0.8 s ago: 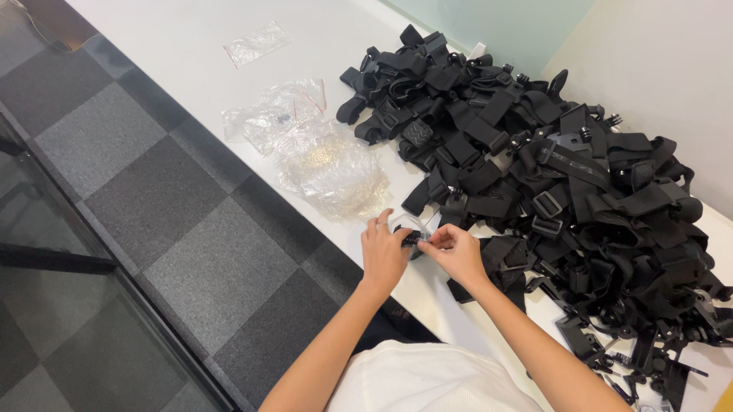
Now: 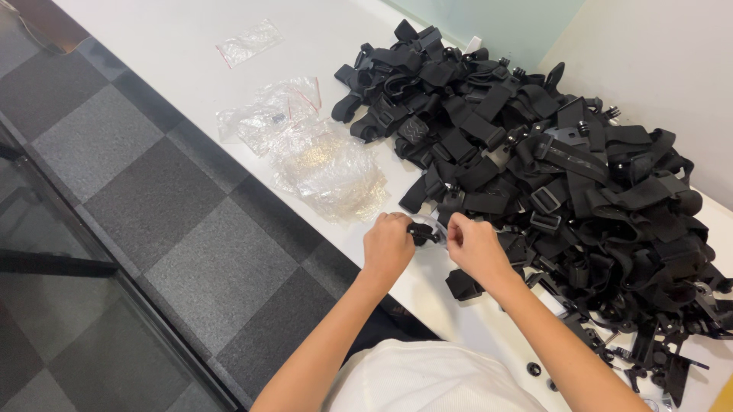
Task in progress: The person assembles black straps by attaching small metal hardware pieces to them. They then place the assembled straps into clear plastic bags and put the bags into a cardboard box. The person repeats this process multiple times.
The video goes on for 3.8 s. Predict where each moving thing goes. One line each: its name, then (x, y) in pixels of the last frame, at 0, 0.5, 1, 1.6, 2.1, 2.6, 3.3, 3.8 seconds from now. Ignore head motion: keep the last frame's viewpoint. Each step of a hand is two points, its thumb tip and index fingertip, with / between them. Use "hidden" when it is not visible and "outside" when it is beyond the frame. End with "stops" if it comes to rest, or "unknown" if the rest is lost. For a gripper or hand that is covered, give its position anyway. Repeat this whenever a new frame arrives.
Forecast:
small clear zip bag: (429, 230) (422, 252) (477, 255) (536, 260) (569, 263) (636, 291) (665, 301) (682, 310)
black plastic mount piece: (420, 233) (419, 261) (471, 258) (526, 260) (562, 264) (636, 295) (659, 304) (677, 313)
left hand: (402, 235)/(408, 226) (412, 252)/(393, 241) (446, 244)/(452, 236) (517, 235)/(532, 209) (552, 232)/(554, 230) (604, 265)/(601, 257) (656, 283)/(652, 279) (684, 298)/(681, 291)
right hand: (452, 239)/(453, 237) (450, 257)/(453, 253) (515, 260)/(522, 245) (597, 277)/(609, 258) (618, 281)/(625, 278) (681, 292)/(680, 273) (702, 305)/(707, 297) (702, 309)/(708, 303)

